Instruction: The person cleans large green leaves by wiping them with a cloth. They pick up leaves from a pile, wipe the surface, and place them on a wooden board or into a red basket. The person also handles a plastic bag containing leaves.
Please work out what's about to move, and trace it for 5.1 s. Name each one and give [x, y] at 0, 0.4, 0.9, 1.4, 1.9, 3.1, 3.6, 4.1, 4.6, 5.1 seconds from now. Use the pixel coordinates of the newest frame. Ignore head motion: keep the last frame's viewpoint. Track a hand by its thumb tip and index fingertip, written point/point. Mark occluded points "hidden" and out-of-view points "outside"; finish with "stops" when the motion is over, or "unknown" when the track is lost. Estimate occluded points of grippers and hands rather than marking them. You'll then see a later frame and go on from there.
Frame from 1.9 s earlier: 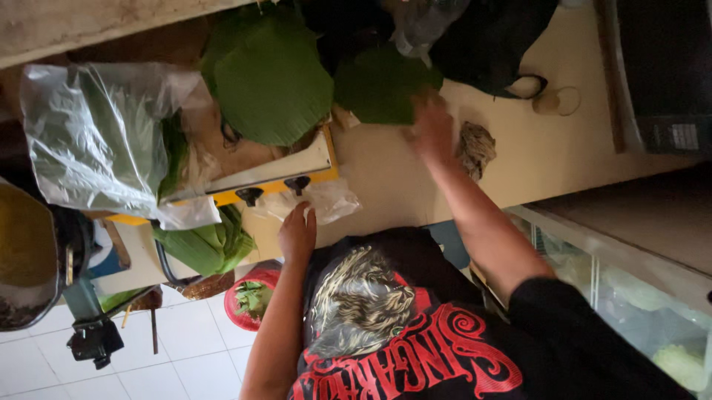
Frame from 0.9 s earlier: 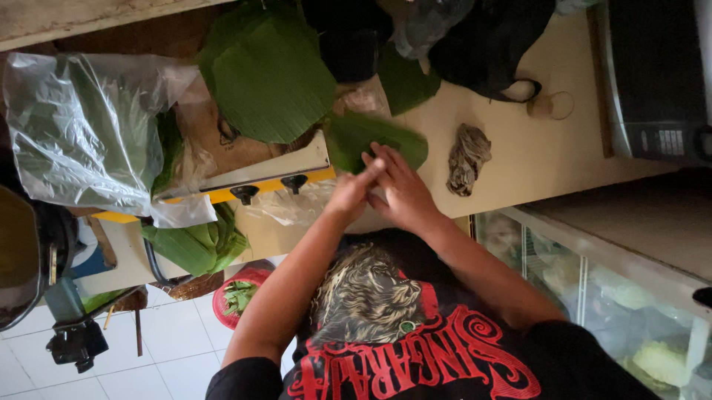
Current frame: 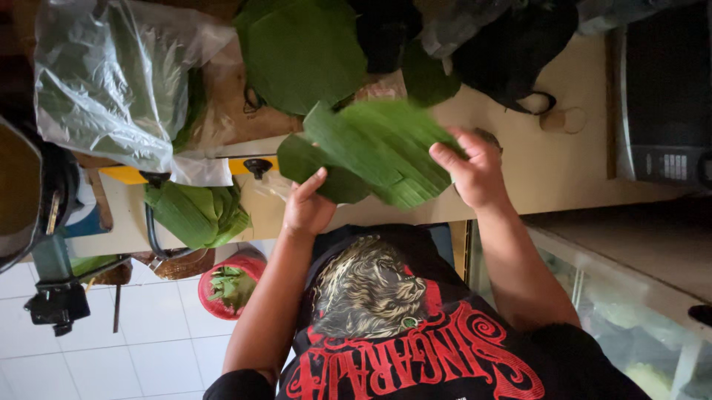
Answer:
large ribbed banana leaf: [384, 150] [376, 137] [321, 61] [309, 69] [325, 57] stops
bunch of banana leaf scraps: [317, 169] [319, 163] [323, 197] [329, 203] [344, 178] [385, 187] [421, 151] [398, 172] [405, 168] [348, 239]
angular banana leaf scrap: [428, 76] [428, 76] [428, 76] [428, 76] [428, 76] [444, 76] [433, 145] [401, 172] [396, 176] [326, 276]
narrow banana leaf strip: hidden hidden hidden hidden hidden hidden [471, 97] [470, 89] [416, 164] [328, 260]
left hand: [322, 173]/[322, 149] [312, 167]/[316, 145] [315, 197]/[319, 188] [322, 201]/[325, 193] [329, 190]/[331, 179] [385, 190]/[386, 183] [408, 164]/[423, 161] [393, 177]/[396, 170] [395, 171]/[402, 168] [335, 261]/[338, 249]
right hand: [436, 149]/[433, 131] [407, 148]/[400, 134] [352, 70]/[354, 67] [335, 73]/[344, 67] [378, 171]/[379, 162] [453, 82]/[463, 64] [420, 189]/[426, 163] [470, 101]/[478, 103] [423, 174]/[433, 161] [378, 238]/[381, 225]

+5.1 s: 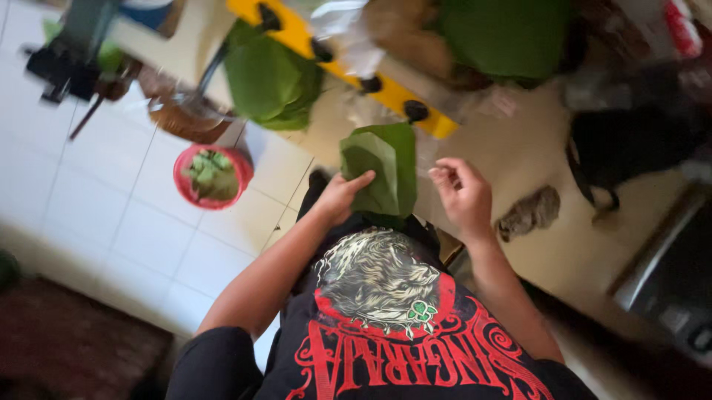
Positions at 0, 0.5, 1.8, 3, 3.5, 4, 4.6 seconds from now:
bunch of banana leaf scraps: [380, 169] [300, 232] [287, 254] [237, 195] stops
angular banana leaf scrap: [373, 172] [253, 275] hidden hidden hidden hidden hidden
narrow banana leaf strip: [365, 169] [259, 274] hidden hidden hidden hidden hidden
stack of small cut banana leaves: [270, 76] [270, 76] [270, 76] [270, 76] [270, 76] [270, 76] [287, 106]
left hand: [370, 174]/[376, 166] [265, 274]/[270, 259] outside [142, 361]/[140, 360] [239, 242]/[251, 235] [261, 129]/[263, 120] [265, 118]/[261, 122]
right hand: [431, 175]/[440, 166] [273, 295]/[272, 270] [254, 281]/[259, 269] [316, 303]/[322, 307] [347, 259]/[351, 254] [360, 182]/[361, 177] [285, 91]/[319, 83]

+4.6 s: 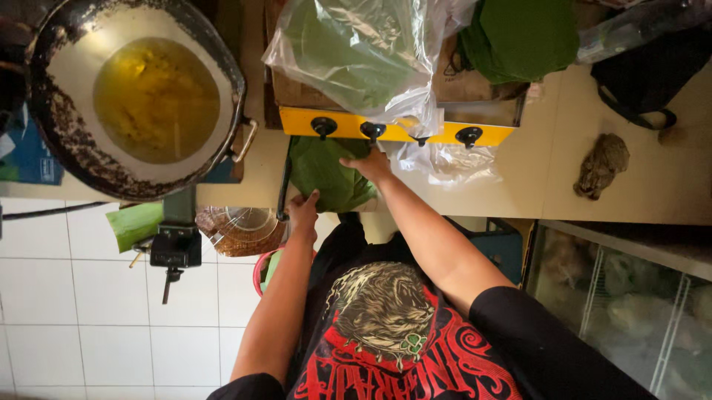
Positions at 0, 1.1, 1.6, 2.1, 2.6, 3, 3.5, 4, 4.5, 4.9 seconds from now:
stack of small cut banana leaves: [330, 173] [411, 197] [551, 197] [626, 169] [700, 174] stops
stack of large cut banana leaves: [521, 38] [521, 38] [521, 38] [521, 38] [521, 38] [526, 45] [553, 73] [586, 58] [557, 51] [553, 37]
left hand: [318, 191]/[309, 196] [390, 229]/[378, 208] [488, 218]/[478, 198] [552, 180]/[533, 149] [583, 67]/[549, 42] [564, 56]/[526, 38] [560, 93]/[540, 65] [632, 99]/outside [577, 58]/[587, 19] [585, 58]/[593, 24]
right hand: [342, 162]/[360, 144] [416, 214]/[413, 179] [526, 224]/[527, 194] [589, 183]/[586, 168] [629, 63]/[601, 68] [596, 38]/[587, 33] [636, 81]/[630, 60] [657, 78]/[663, 56] [651, 40]/[645, 20] [623, 44]/[616, 31]

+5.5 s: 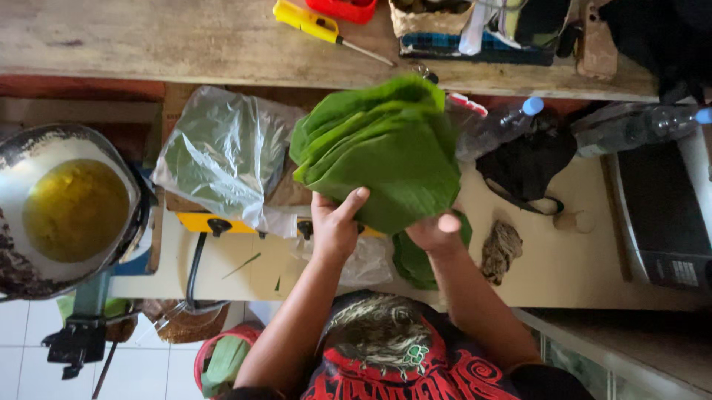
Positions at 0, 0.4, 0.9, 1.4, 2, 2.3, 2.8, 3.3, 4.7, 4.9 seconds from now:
stack of large cut banana leaves: [380, 153] [388, 140] [379, 173] [310, 201] [306, 183] [298, 160] hidden hidden hidden hidden
clear plastic bag of leaves: [228, 156] [228, 156] [229, 146] [228, 152] [221, 165] [223, 170] [233, 168] [237, 167] [232, 178] [232, 189]
left hand: [363, 191]/[346, 167] [370, 201]/[349, 176] [243, 182]/[225, 143] [250, 209]/[244, 162] [247, 235]/[253, 184] [260, 239]/[258, 192] [264, 248]/[254, 210] [214, 236]/[222, 226] [217, 212]/[213, 211] [223, 223]/[201, 218]
right hand: [442, 209]/[418, 167] [405, 182]/[414, 152] [404, 196]/[392, 183] [335, 193]/[312, 181] [308, 183]/[301, 168] [278, 167]/[276, 158] [253, 158]/[245, 148] [289, 130]/[300, 123] [269, 164]/[269, 170] [260, 182]/[256, 161]

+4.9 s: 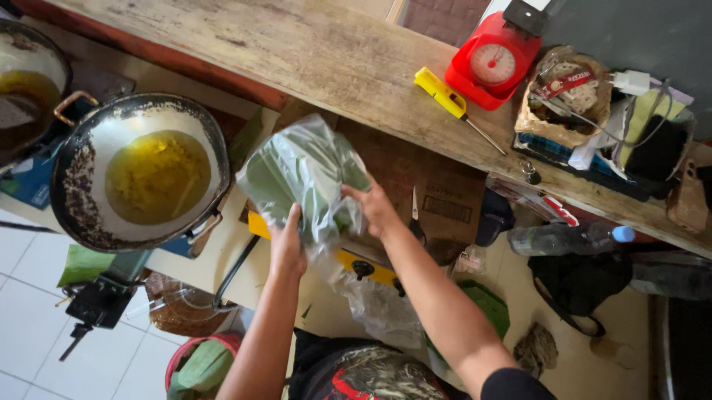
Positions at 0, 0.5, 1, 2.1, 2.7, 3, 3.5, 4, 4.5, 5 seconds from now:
stack of small cut banana leaves: [476, 317] [476, 317] [476, 317] [461, 331] [484, 342] stops
clear plastic bag of leaves: [306, 183] [342, 93] [370, 56] hidden hidden [371, 149] hidden hidden hidden hidden
empty clear plastic bag: [380, 308] [380, 308] [380, 308] [387, 325] [345, 314] [343, 302] stops
crumpled brownish cloth: [536, 350] [536, 350] [536, 350] [536, 350] [536, 350] [536, 350] outside [643, 374] [575, 321] [548, 351]
left hand: [297, 207]/[275, 196] [319, 122]/[289, 94] [337, 55]/[316, 32] [378, 361]/[392, 332] [332, 333]/[351, 306] [367, 362]/[379, 342] [444, 391]/[462, 367] [447, 385]/[463, 358] [451, 392]/[468, 362] [448, 393]/[463, 363]
right hand: [342, 188]/[344, 169] [390, 132]/[403, 111] [409, 90]/[415, 84] [462, 352]/[481, 362] [429, 379]/[432, 374] [476, 390]/[480, 385] [530, 373]/[567, 373] [525, 366]/[532, 349] [508, 308]/[502, 294] [468, 342]/[454, 327]

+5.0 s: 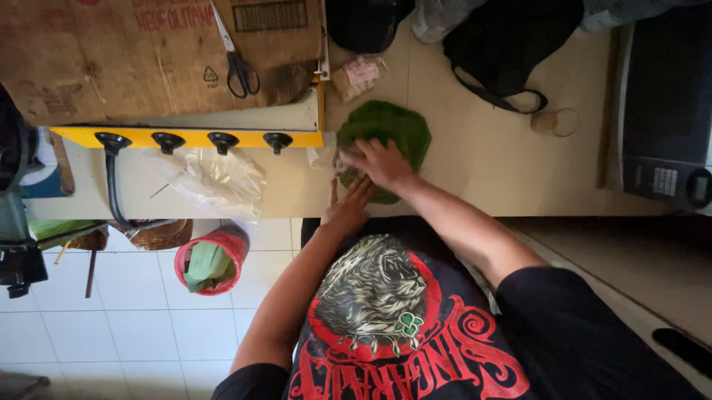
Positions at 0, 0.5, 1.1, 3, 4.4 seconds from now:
crumpled brownish cloth: [352, 159] [467, 115] [456, 184] [464, 188] [369, 168]
small cut banana leaf: [385, 144] [385, 144] [319, 148] [152, 83] [152, 83]
left hand: [365, 218]/[374, 184] [353, 193]/[365, 164] [277, 162]/[282, 151] [284, 14]/[284, 3] [368, 225]/[374, 194]
right hand: [360, 164]/[342, 154] [481, 107]/[494, 88] [470, 171]/[480, 156] [483, 174]/[497, 164] [384, 167]/[388, 144]

